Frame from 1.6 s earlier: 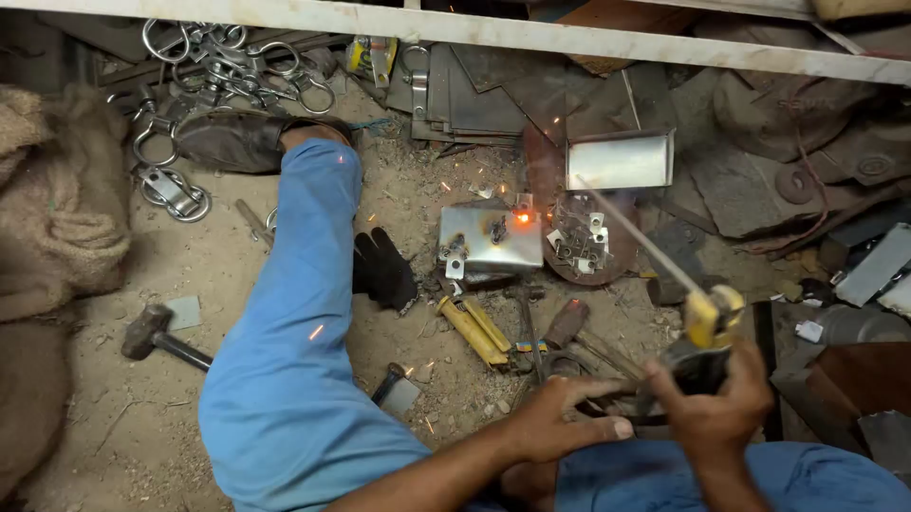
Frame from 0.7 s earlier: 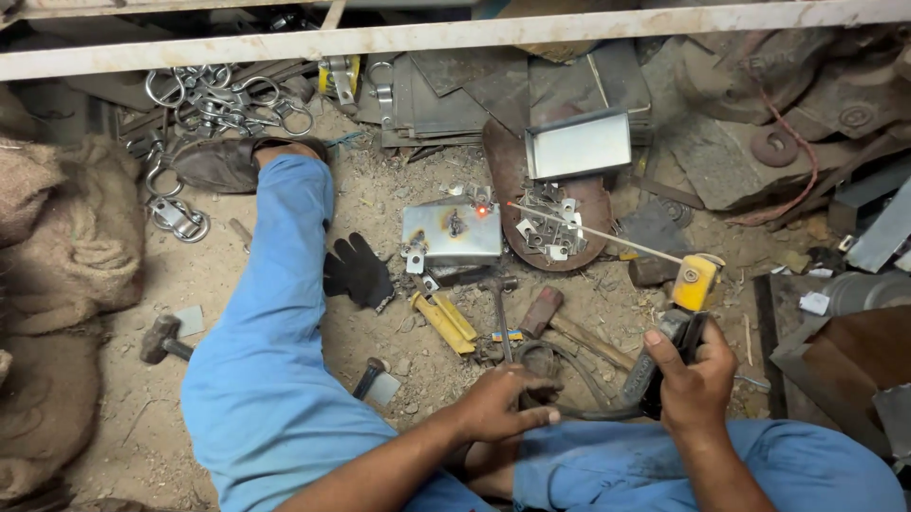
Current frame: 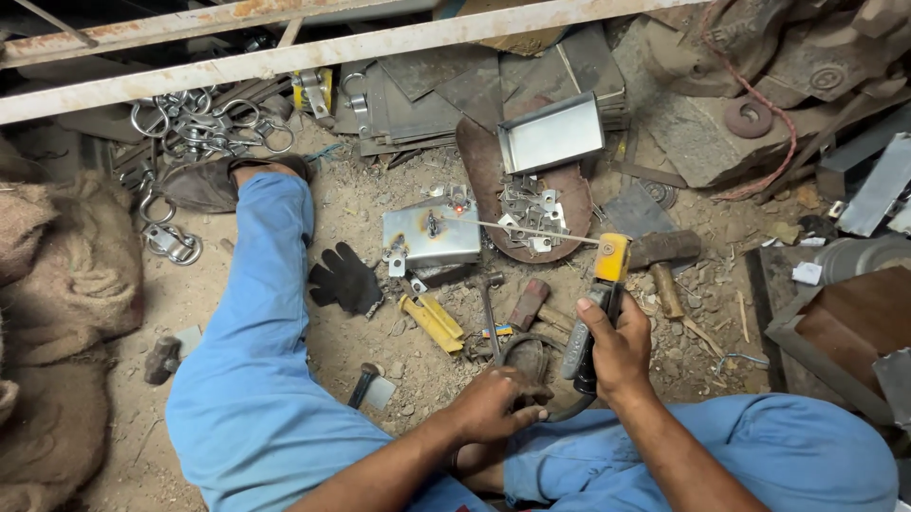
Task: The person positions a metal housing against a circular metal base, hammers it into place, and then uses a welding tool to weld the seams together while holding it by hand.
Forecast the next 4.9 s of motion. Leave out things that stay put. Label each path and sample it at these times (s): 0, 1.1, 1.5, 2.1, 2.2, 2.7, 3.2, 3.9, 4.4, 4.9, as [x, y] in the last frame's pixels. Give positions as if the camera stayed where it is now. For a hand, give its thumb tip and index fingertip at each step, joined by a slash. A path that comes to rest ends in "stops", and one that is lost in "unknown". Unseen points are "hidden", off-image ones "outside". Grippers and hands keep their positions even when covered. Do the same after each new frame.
yellow and black welding electrode holder: [598, 306] [610, 306] [598, 304] [599, 302] [600, 302] [714, 290] [735, 269] [665, 285] [650, 296] [641, 307]
left hand: [544, 419]/[549, 396] [534, 401]/[548, 391] [534, 405]/[548, 395] [531, 404]/[547, 395] [530, 405]/[546, 395] [543, 393]/[554, 353] [497, 408]/[509, 392] [486, 356]/[494, 338] [494, 358]/[503, 339] [496, 356]/[501, 341]
right hand: [582, 304]/[588, 305] [599, 297]/[602, 297] [583, 300]/[588, 305] [585, 299]/[584, 287] [586, 301]/[585, 287] [703, 279]/[700, 265] [688, 285]/[734, 266] [681, 309]/[684, 268] [670, 323]/[669, 281] [676, 323]/[661, 287]

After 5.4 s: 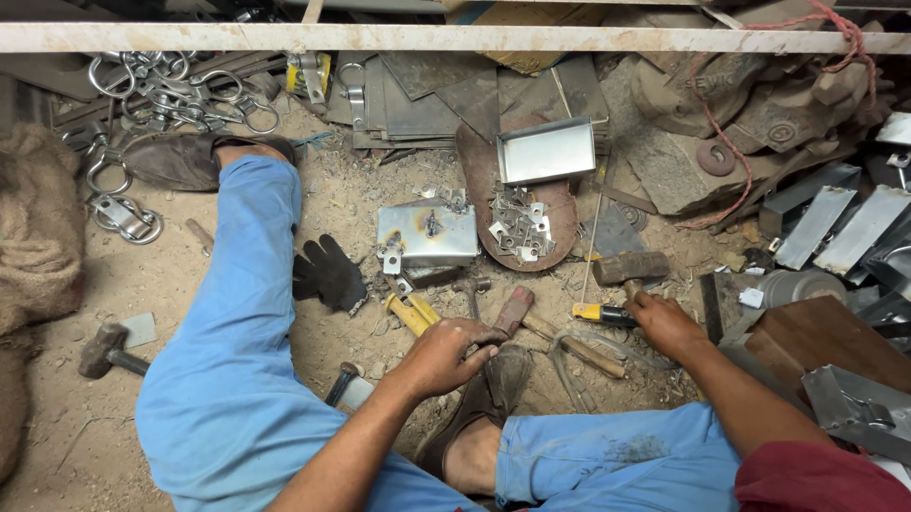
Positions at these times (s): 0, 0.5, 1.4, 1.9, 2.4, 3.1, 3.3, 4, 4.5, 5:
yellow and black welding electrode holder: [621, 316] [620, 318] [626, 318] [626, 318] [626, 316] [617, 316] [606, 303] [611, 312] [627, 318] [629, 320]
metal housing with welded tabs and ring: [427, 235] [427, 235] [427, 235] [427, 235] [412, 236] [420, 250] [407, 250] [416, 270] [449, 293] [443, 292]
left hand: [494, 352]/[499, 337] [414, 274]/[458, 294] [371, 244]/[367, 250] [369, 209]/[377, 223] [360, 206]/[380, 227] [356, 229]/[371, 247] [348, 239]/[364, 254] [365, 249]/[374, 248] [422, 284]/[431, 280] [429, 271]/[435, 275]
right hand: [641, 331]/[628, 306] [628, 333]/[631, 297] [644, 310]/[658, 274] [691, 362]/[705, 339] [670, 341]/[681, 316] [654, 337]/[664, 314] [635, 322]/[650, 301] [636, 336]/[650, 314] [659, 344]/[671, 320] [657, 348]/[666, 324]

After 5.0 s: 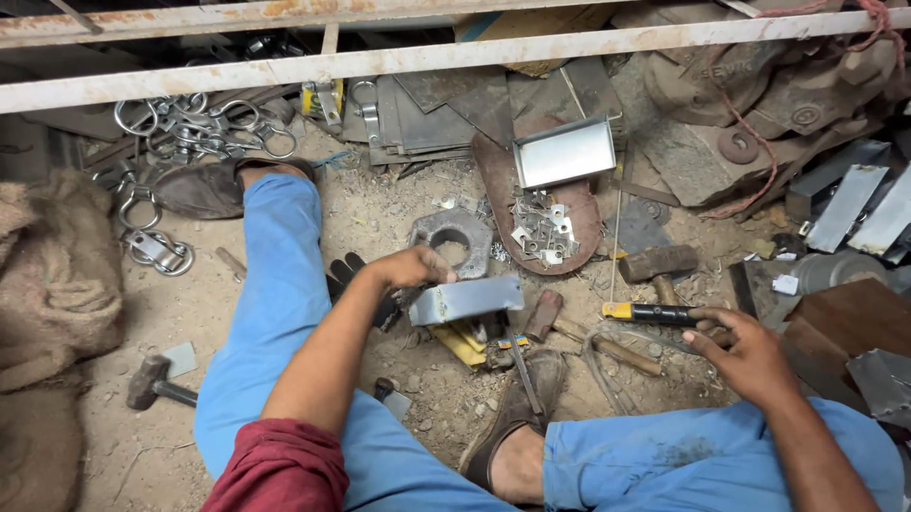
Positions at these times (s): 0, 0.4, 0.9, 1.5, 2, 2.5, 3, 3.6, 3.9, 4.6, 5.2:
metal housing with welded tabs and ring: [465, 299] [463, 275] [443, 243] [431, 246] [428, 247] [457, 246] outside outside outside hidden hidden
plain open metal housing: [564, 152] [564, 152] [564, 152] [564, 152] [564, 152] [564, 152] [564, 152] [564, 152] [564, 152] [546, 142] [484, 203]
left hand: [448, 279]/[455, 282] [477, 250]/[479, 253] [445, 235]/[448, 229] [343, 248]/[345, 240] [341, 240]/[344, 234] [339, 238]/[342, 233] [360, 241]/[362, 235] [367, 251]/[366, 246] [367, 250]/[368, 243] [367, 253]/[363, 245] [418, 280]/[374, 209]
right hand: [687, 339]/[694, 314] [684, 340]/[691, 314] [686, 342]/[692, 317] [453, 264]/[451, 224] [443, 244]/[439, 242] [468, 223]/[466, 213] [865, 327]/[872, 326] [852, 301]/[872, 295] [852, 295]/[882, 285] [569, 168]/[564, 158] [526, 208]/[523, 205]

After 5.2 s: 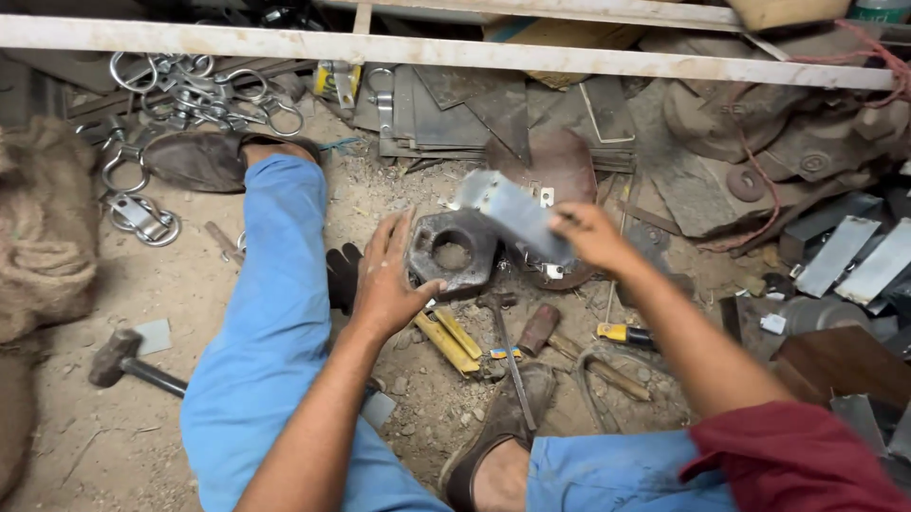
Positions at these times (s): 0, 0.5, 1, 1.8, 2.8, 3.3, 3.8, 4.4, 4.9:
plain open metal housing: [515, 215] [467, 265] [480, 252] [482, 247] [485, 245] [492, 249] [492, 244] [467, 229] [486, 254]
small metal-handled hammer: [511, 360] [511, 360] [515, 346] [554, 280] [555, 264] [585, 245] [580, 281] [583, 303] [571, 307]
left hand: [443, 287]/[408, 208] [453, 287]/[451, 231] [455, 258]/[480, 210] [481, 265]/[487, 203] [487, 264]/[488, 202] [489, 264]/[492, 203] [489, 260]/[487, 203] [463, 225]/[458, 226] [508, 296]/[503, 289]
right hand: [552, 225]/[548, 221] [504, 272]/[503, 248] [523, 373]/[527, 358] [572, 317]/[565, 322] [567, 306]/[560, 265] [583, 286]/[586, 245] [581, 316]/[586, 277] [591, 343]/[596, 310] [579, 347]/[581, 322]

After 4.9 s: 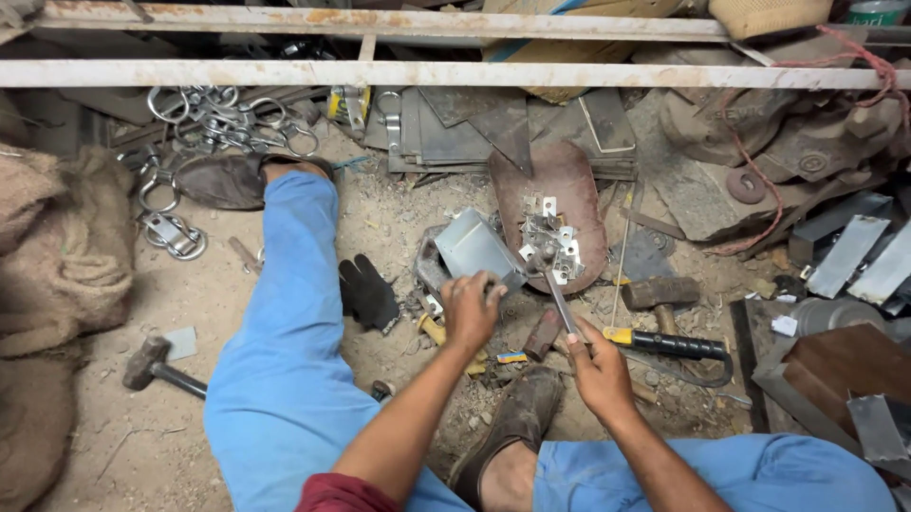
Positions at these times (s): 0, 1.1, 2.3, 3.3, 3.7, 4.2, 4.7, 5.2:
plain open metal housing: [477, 253] [446, 228] stops
small metal-handled hammer: [558, 299] [510, 284] [502, 293] [498, 289] [505, 281] [488, 294] [502, 288] [519, 285]
left hand: [501, 293]/[497, 287] [470, 284]/[459, 282] [460, 293]/[453, 278] stops
right hand: [570, 338]/[572, 315] [529, 325]/[525, 290] [524, 335]/[515, 300] [525, 333]/[508, 293] [533, 329]/[519, 288] [518, 338]/[500, 301] [526, 331]/[513, 292] [534, 326]/[530, 287]

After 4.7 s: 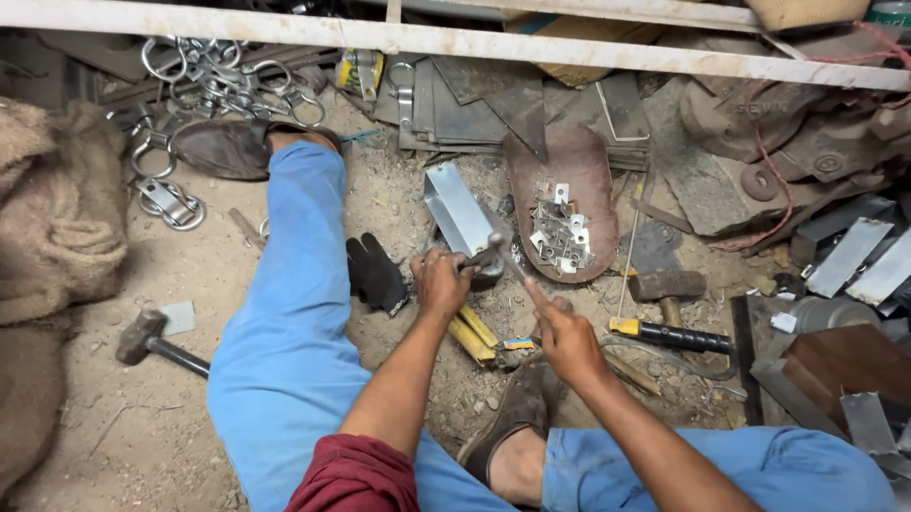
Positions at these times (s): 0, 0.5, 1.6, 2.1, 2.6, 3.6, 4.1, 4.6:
plain open metal housing: [460, 208] [460, 208] [471, 206] [474, 236] [475, 240] [462, 236] stops
small metal-handled hammer: [518, 270] [536, 268] [576, 263] [573, 255] [540, 271] [538, 263] [536, 261] [526, 258]
black work glove: [376, 274] [376, 274] [376, 274] [376, 274] [376, 274] [376, 274] [404, 253] hidden
left hand: [471, 275]/[465, 264] [469, 275]/[461, 262] [459, 196]/[456, 200] [475, 223]/[467, 216] [480, 226]/[475, 218] [378, 213]/[376, 213] [390, 259]/[375, 263] [252, 191]/[245, 173]
right hand: [539, 314]/[529, 274] [549, 309]/[548, 270] [580, 296]/[588, 264] [584, 297]/[591, 263] [553, 309]/[551, 272] [548, 296]/[548, 259] [550, 300]/[548, 265] [541, 299]/[538, 263]

